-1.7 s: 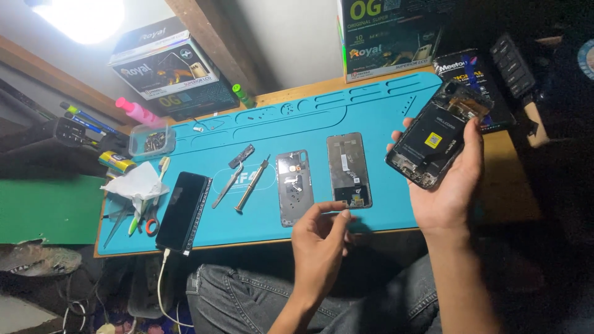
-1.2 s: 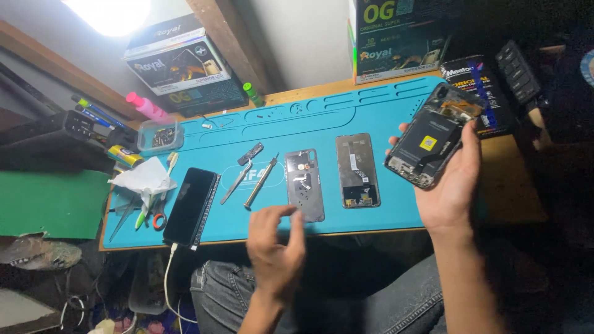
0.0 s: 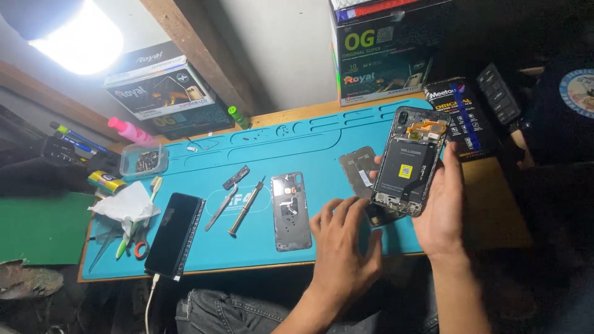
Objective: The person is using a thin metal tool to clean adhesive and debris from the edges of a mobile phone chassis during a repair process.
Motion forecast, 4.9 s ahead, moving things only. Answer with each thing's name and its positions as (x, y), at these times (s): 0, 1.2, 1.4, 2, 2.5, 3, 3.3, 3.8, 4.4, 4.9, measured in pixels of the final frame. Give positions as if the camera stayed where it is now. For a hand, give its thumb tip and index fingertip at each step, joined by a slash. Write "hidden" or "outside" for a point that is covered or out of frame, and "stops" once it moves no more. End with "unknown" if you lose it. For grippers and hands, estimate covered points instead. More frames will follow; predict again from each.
open phone chassis with battery: (409, 162) (350, 183) (330, 191) (324, 191) (325, 191) (328, 190) (327, 190) (326, 191) (325, 190) (331, 190)
detached phone screen panel: (365, 179) (395, 179) stops
left hand: (377, 234)/(369, 201) (249, 210)/(235, 203) (246, 207)/(234, 202) stops
right hand: (452, 145)/(399, 136) (385, 169)/(345, 163) (361, 175)/(327, 172) (353, 176)/(321, 171) (354, 175)/(320, 171) (347, 180)/(320, 170) (348, 180)/(321, 171) (343, 181)/(318, 169) (343, 181)/(318, 169) (352, 185)/(323, 170)

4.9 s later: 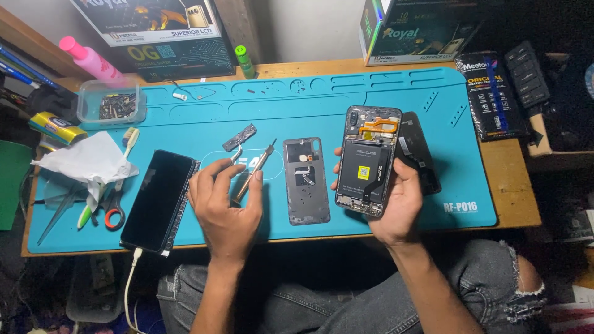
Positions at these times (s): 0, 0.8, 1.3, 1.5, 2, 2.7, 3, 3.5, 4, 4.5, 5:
open phone chassis with battery: (368, 161) (398, 152) (402, 154) (405, 155) (408, 160) (396, 171) (390, 167) (408, 167) (424, 173) (430, 171) (440, 183)
left hand: (258, 172)/(246, 169) (257, 172)/(245, 168) (369, 224)/(364, 212) (392, 221)/(388, 214) (394, 228)/(394, 229) (395, 238)/(393, 238) (387, 235)/(389, 236) (393, 237)/(390, 238) (388, 239)/(386, 239) (386, 240)/(383, 241) (387, 231)/(386, 241)
right hand: (396, 157)/(357, 138) (425, 164)/(385, 132) (431, 165)/(391, 132) (434, 167)/(387, 137) (437, 174)/(387, 142) (427, 183)/(370, 158) (418, 180)/(373, 163) (446, 173)/(389, 148) (472, 175)/(406, 146) (482, 170)/(414, 137) (491, 209)/(405, 162)

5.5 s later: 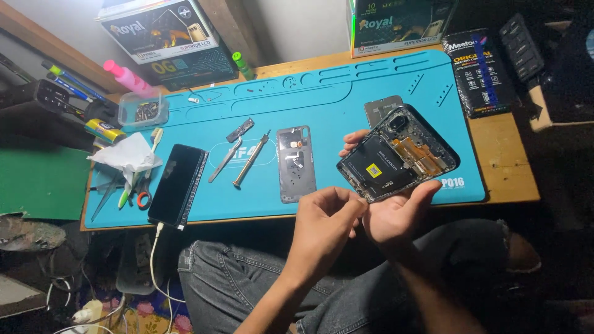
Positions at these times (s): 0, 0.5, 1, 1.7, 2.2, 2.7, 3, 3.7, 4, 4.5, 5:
open phone chassis with battery: (397, 155) (390, 177) (406, 144) (423, 156) (464, 191) (329, 196) (268, 171) (428, 129) (466, 138) (345, 159) (338, 156)
left hand: (361, 204)/(363, 212) (364, 199)/(361, 209) (365, 203)/(359, 213) (376, 223)/(378, 230) (361, 236)/(360, 253) (307, 229)/(307, 241) (264, 210)/(269, 216) (334, 233)/(334, 250) (355, 238)/(356, 248) (322, 233)/(326, 238) (259, 188)/(257, 191)
right hand: (441, 185)/(365, 140) (434, 212)/(391, 133) (455, 152)/(393, 117) (467, 164)/(396, 134) (541, 205)/(467, 138) (360, 219)/(339, 162) (293, 198)/(277, 148) (476, 134)/(428, 99) (520, 141)/(470, 101) (348, 150)/(362, 129) (332, 146)/(342, 119)

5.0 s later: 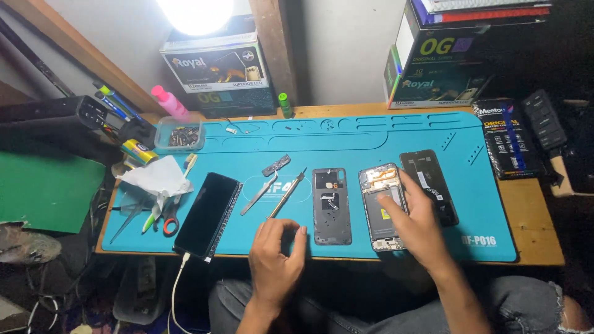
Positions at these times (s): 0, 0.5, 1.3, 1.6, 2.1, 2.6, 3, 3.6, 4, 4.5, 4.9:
detached phone screen panel: (429, 186) (429, 186) (429, 186) (422, 180) (430, 178) (326, 211) (213, 118) (185, 37) stops
left hand: (302, 230)/(299, 232) (304, 230)/(297, 231) (305, 232)/(299, 231) (305, 232)/(299, 232) (304, 233)/(300, 237) (322, 220)/(329, 212) (204, 120)/(206, 125) (195, 31)/(166, 43) (212, 42)/(165, 38) (302, 202)/(297, 185) (327, 254)/(322, 169)
right hand: (380, 196)/(385, 168) (376, 198)/(392, 170) (410, 204)/(442, 172) (415, 201)/(442, 166) (418, 202)/(450, 171) (327, 243)/(333, 190) (411, 168)/(422, 156) (415, 169)/(415, 163) (413, 171)/(413, 165) (370, 208)/(396, 163) (369, 216)/(394, 167)

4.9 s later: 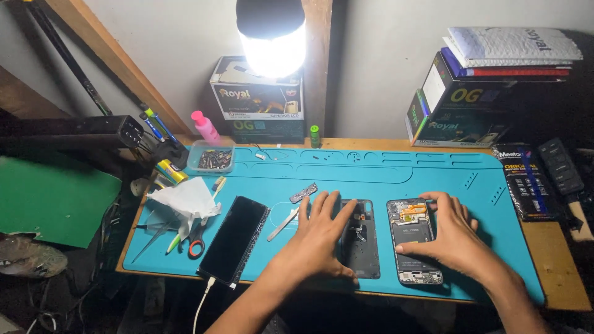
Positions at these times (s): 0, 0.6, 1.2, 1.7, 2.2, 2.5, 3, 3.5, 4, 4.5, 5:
open phone chassis with battery: (414, 241) (453, 222) (509, 229) (587, 242) (586, 249) (584, 248) outside (592, 244) (496, 235) (414, 235) (391, 234)
dark gray phone back cover: (359, 238) (363, 225) (366, 220) (359, 212) (365, 219) (367, 220) (403, 222) (460, 215) (447, 208) stops
curved metal tweezers: (284, 224) (284, 224) (284, 224) (284, 224) (284, 224) (284, 224) (284, 224) (284, 224) (284, 224) (296, 213) (332, 253)
left hand: (357, 287)/(354, 199) (353, 266)/(360, 191) (380, 246)/(358, 209) (367, 231)/(339, 207) (380, 234)/(337, 207) (372, 230)/(339, 212) (380, 218)/(377, 220) (433, 211)/(428, 207) (321, 227)/(316, 214) (293, 223)/(293, 212) (336, 253)/(336, 256)
right hand: (398, 250)/(422, 201) (439, 227)/(446, 208) (516, 221)/(491, 198) outside/(559, 205) outside/(550, 206) outside/(551, 206) outside/(569, 208) outside/(565, 204) (532, 224)/(459, 201) (396, 235)/(408, 208) (376, 241)/(389, 215)

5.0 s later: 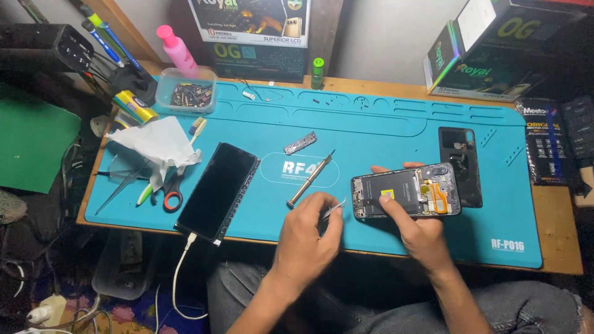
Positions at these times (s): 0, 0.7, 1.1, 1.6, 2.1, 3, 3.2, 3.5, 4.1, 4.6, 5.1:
curved metal tweezers: (333, 210) (350, 209) (351, 208) (350, 201) (348, 210) (349, 206) (349, 206) (349, 205) (348, 204) (348, 203) (348, 198)
left hand: (338, 210)/(337, 212) (346, 209)/(345, 208) (346, 208)/(345, 209) (346, 200)/(344, 203) (342, 207)/(343, 210) (344, 202)/(344, 203) (344, 201)/(345, 203) (343, 200)/(344, 202) (344, 198)/(344, 199) stops

